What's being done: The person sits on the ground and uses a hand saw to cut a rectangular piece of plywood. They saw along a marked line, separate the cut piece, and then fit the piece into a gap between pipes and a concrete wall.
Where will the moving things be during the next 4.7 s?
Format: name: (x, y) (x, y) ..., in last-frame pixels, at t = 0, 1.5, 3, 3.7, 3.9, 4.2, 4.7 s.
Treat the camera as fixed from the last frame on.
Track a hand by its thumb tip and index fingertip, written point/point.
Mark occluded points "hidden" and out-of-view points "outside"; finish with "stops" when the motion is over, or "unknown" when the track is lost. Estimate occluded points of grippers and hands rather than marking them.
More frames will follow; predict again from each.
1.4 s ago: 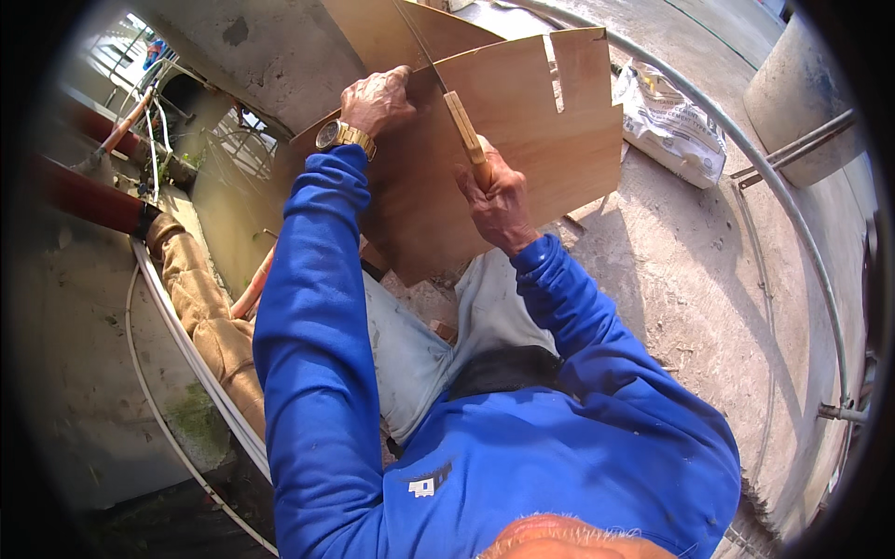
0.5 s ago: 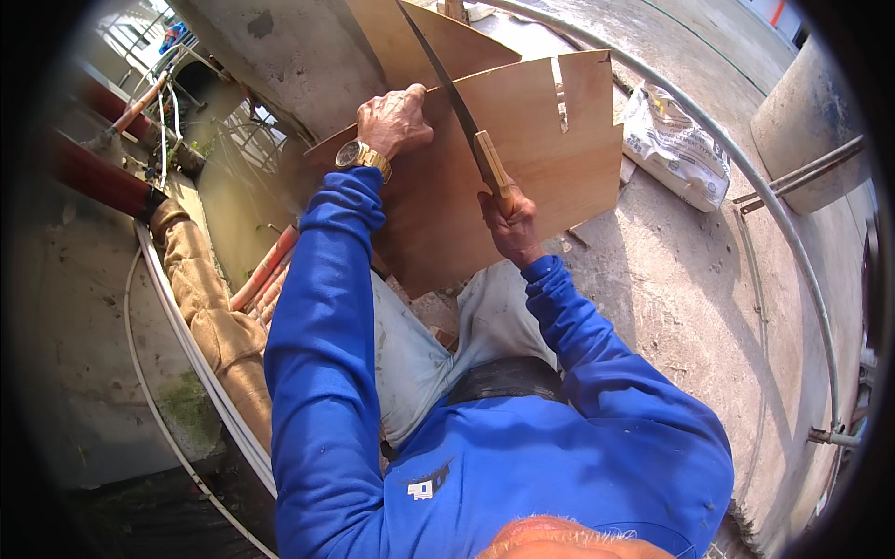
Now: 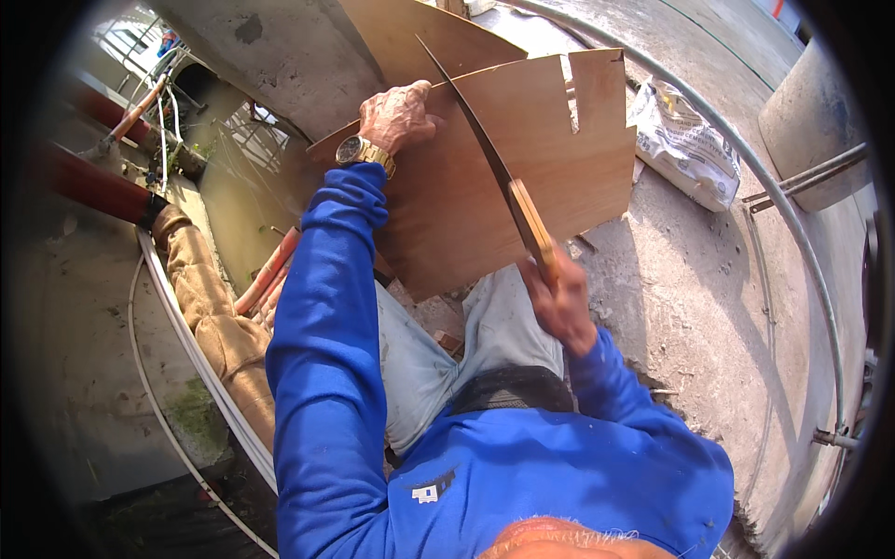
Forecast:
hand saw with wooden handle: (516, 187) (480, 130) (525, 175) (508, 173) (509, 172) (516, 180) (524, 213)
notched plywood sheet: (480, 170) (471, 166) (519, 170) (515, 166) (515, 166) (515, 166) (525, 164)
left hand: (432, 118)/(419, 96) (426, 116)/(414, 98) (402, 146)/(381, 124) (377, 386)/(375, 395) (388, 388)/(387, 398) (387, 326)/(382, 332) (406, 160)/(381, 156)
right hand: (520, 255)/(525, 227) (496, 200)/(498, 171) (532, 246)/(546, 210) (514, 248)/(529, 207) (510, 252)/(526, 209) (521, 248)/(535, 211) (518, 279)/(538, 240)

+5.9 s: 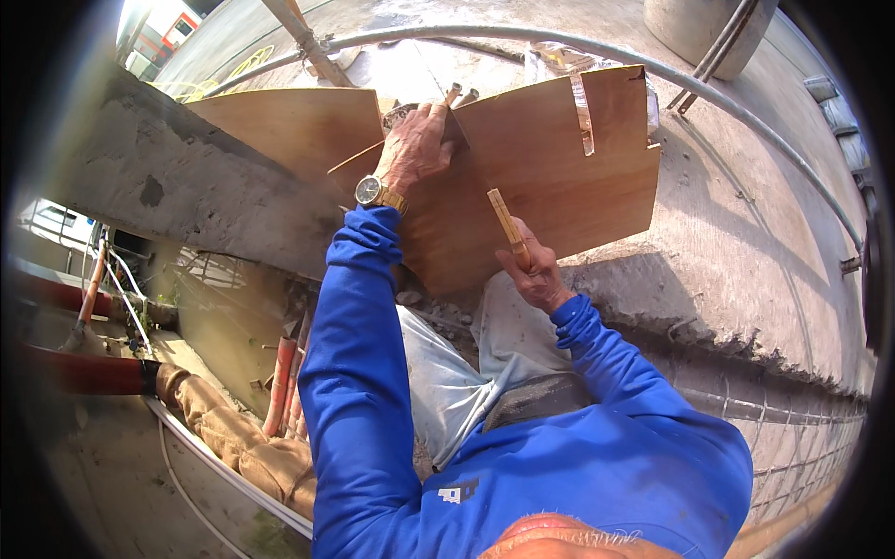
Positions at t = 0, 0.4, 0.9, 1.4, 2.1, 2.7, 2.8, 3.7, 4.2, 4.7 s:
hand saw with wooden handle: (495, 196) (493, 196) (565, 308) (438, 153) (478, 185) (514, 214) (478, 193) (490, 214) (461, 175) (485, 183)
notched plywood sheet: (503, 179) (493, 183) (469, 194) (472, 183) (477, 188) (478, 188) (464, 189) (468, 191) (466, 188) (474, 182)
left hand: (448, 140)/(438, 111) (439, 157)/(423, 131) (426, 160)/(401, 141) (418, 139)/(413, 129) (456, 121)/(418, 121) (460, 111)/(417, 119) (431, 121)/(392, 135) (441, 118)/(397, 124) (440, 125)/(399, 133) (452, 113)/(404, 108)
right hand: (499, 254)/(510, 214) (507, 257)/(515, 219) (574, 352)/(578, 315) (465, 216)/(463, 184) (504, 259)/(508, 220) (543, 282)/(538, 252) (511, 257)/(508, 226) (519, 283)/(522, 251) (502, 250)/(500, 220) (513, 256)/(514, 227)

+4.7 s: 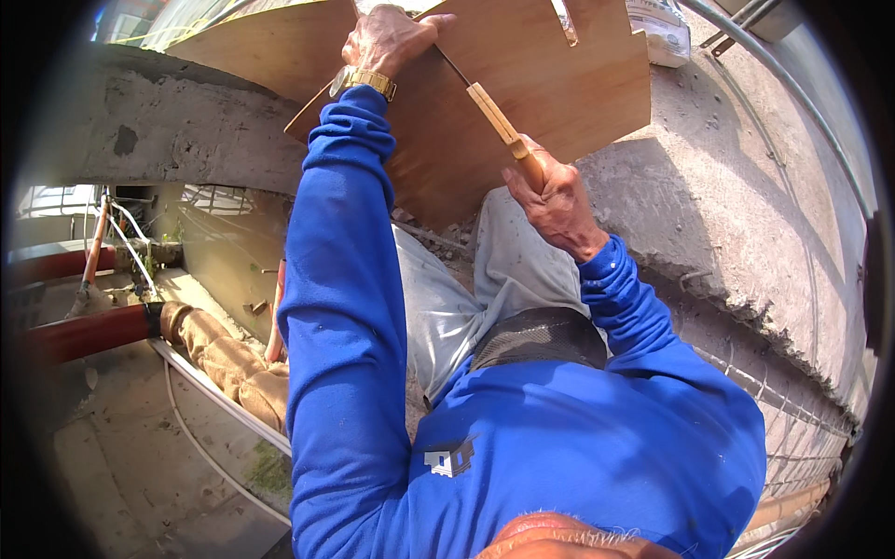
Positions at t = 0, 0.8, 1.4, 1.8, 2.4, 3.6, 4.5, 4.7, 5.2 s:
hand saw with wooden handle: (475, 91) (535, 183) (537, 183) (462, 112) (444, 80) (439, 90) (557, 212) (464, 97) (551, 215)
notched plywood sheet: (473, 95) (469, 106) (463, 105) (466, 102) (470, 97) (466, 102) (456, 103) (467, 103) (466, 108)
left hand: (442, 20)/(389, 18) (428, 22)/(384, 35) (421, 29)/(378, 37) (421, 20)/(380, 35) (428, 24)/(384, 38) (427, 28)/(385, 39) (421, 38)/(380, 50) (433, 28)/(393, 43) (428, 25)/(391, 37)
right hand: (507, 173)/(509, 142) (564, 259)/(568, 221) (567, 254)/(567, 221) (493, 175)/(497, 144) (481, 142)/(482, 117) (481, 158)/(485, 128) (572, 272)/(569, 238) (504, 173)/(504, 147) (572, 282)/(575, 249)

